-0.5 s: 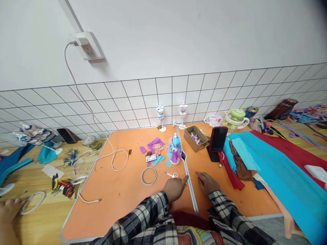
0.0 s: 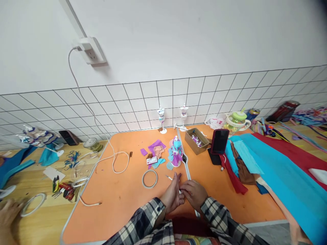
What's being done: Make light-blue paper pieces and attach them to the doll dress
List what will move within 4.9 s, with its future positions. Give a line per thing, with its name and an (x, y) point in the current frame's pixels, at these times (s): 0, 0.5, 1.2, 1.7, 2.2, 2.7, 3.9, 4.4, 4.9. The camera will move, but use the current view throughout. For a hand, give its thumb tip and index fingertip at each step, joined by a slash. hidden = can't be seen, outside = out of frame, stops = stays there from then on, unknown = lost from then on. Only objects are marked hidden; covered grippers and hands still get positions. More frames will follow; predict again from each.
small light-blue paper piece: (170, 166) (170, 166) (170, 166) (166, 169) (170, 193) (171, 181) (175, 186) (176, 184) (178, 182)
small white scissors: (171, 178) (171, 178) (171, 178) (171, 178) (171, 178) (173, 179) (177, 175) stops
right hand: (183, 190)/(179, 189) (182, 198)/(182, 199) (197, 144)/(195, 139) (192, 160)/(188, 152) (198, 146)/(195, 138) (202, 145)/(197, 140) (182, 194)/(176, 187) (180, 189)/(179, 189) (179, 188)/(180, 190)

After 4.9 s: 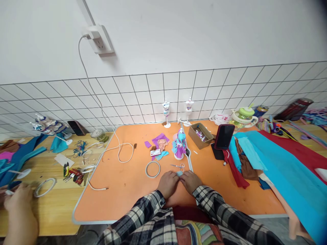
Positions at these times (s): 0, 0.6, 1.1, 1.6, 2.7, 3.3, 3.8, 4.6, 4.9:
right hand: (181, 179)/(181, 181) (181, 178)/(181, 180) (181, 178)/(181, 180) (182, 178)/(182, 179) (184, 178)/(184, 180) (183, 179)/(183, 179) (183, 178)/(182, 179) (196, 174)/(193, 172) (193, 172)/(192, 171)

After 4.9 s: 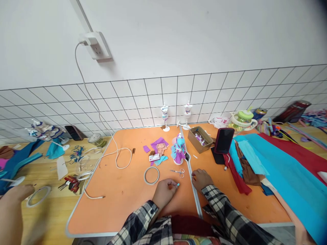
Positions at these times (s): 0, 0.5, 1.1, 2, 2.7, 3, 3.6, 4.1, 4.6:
small light-blue paper piece: (178, 184) (178, 182) (181, 178) (180, 180) (184, 192) (181, 194) (174, 176) (180, 176) (183, 178)
left hand: (175, 187)/(177, 188) (177, 184)/(177, 186) (179, 179)/(181, 181) (178, 180)/(182, 183) (183, 192)/(186, 197) (179, 194)/(182, 199) (177, 172)/(177, 177) (180, 177)/(182, 178) (186, 181)/(186, 186)
right hand: (193, 178)/(193, 177) (194, 176)/(191, 178) (180, 179)/(182, 182) (180, 182)/(180, 184) (183, 191)/(184, 192) (181, 191)/(182, 192) (189, 179)/(181, 173) (182, 176)/(181, 176) (182, 181)/(181, 178)

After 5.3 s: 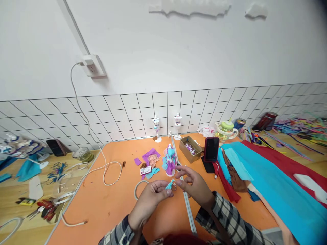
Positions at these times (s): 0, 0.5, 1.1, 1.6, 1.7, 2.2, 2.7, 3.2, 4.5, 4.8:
small light-blue paper piece: (170, 185) (172, 188) (172, 186) (173, 186) (172, 188) (171, 187) (169, 168) stops
left hand: (174, 192)/(173, 190) (174, 194)/(171, 188) (172, 185)/(173, 182) (176, 188)/(174, 189) (177, 190)/(175, 190) (176, 190)/(174, 190) (159, 168)/(163, 151) (169, 167)/(170, 153) (173, 164)/(171, 156) (172, 162)/(170, 156)
right hand: (175, 184)/(173, 174) (173, 185)/(174, 185) (173, 189)/(176, 191) (176, 184)/(175, 183) (175, 184)/(175, 185) (173, 186)/(174, 185) (170, 167)/(171, 168) (172, 168)/(172, 169) (174, 165)/(175, 167) (176, 167)/(176, 167)

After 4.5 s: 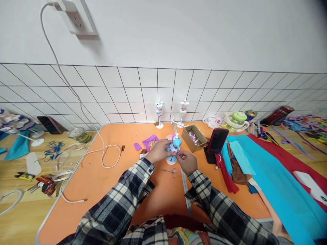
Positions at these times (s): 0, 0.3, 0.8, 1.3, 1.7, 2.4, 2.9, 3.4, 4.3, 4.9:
left hand: (175, 154)/(174, 146) (175, 152)/(172, 145) (175, 151)/(172, 144) (175, 150)/(173, 143) (174, 150)/(174, 141) (174, 149)/(174, 143) (174, 144)/(171, 139) (174, 138)/(166, 139) (175, 142)/(167, 143) (174, 145)/(167, 146)
right hand: (176, 155)/(177, 157) (179, 157)/(179, 157) (177, 154)/(176, 154) (180, 159)/(175, 156) (184, 169)/(177, 164) (175, 172)/(168, 163) (178, 159)/(175, 160) (176, 157)/(175, 158) (177, 158)/(177, 162) (181, 158)/(178, 164)

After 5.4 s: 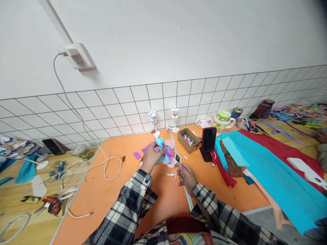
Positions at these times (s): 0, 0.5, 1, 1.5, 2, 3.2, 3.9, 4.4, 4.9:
larger light-blue paper scrap: (157, 162) (157, 162) (157, 162) (157, 162) hidden hidden (155, 164) (159, 184) (170, 190)
left hand: (165, 148)/(163, 146) (165, 148)/(166, 144) (163, 145)/(162, 139) (157, 151)/(157, 154) (159, 151)/(161, 156) (154, 154)/(156, 156) (150, 168)/(151, 170) (160, 179)/(158, 181) (168, 181)/(167, 175)
right hand: (178, 165)/(176, 167) (186, 189)/(186, 188) (185, 194)/(184, 192) (182, 179)/(182, 178) (167, 159)/(163, 154) (170, 166)/(165, 163) (175, 192)/(170, 180) (166, 189)/(162, 176) (167, 185)/(168, 182)

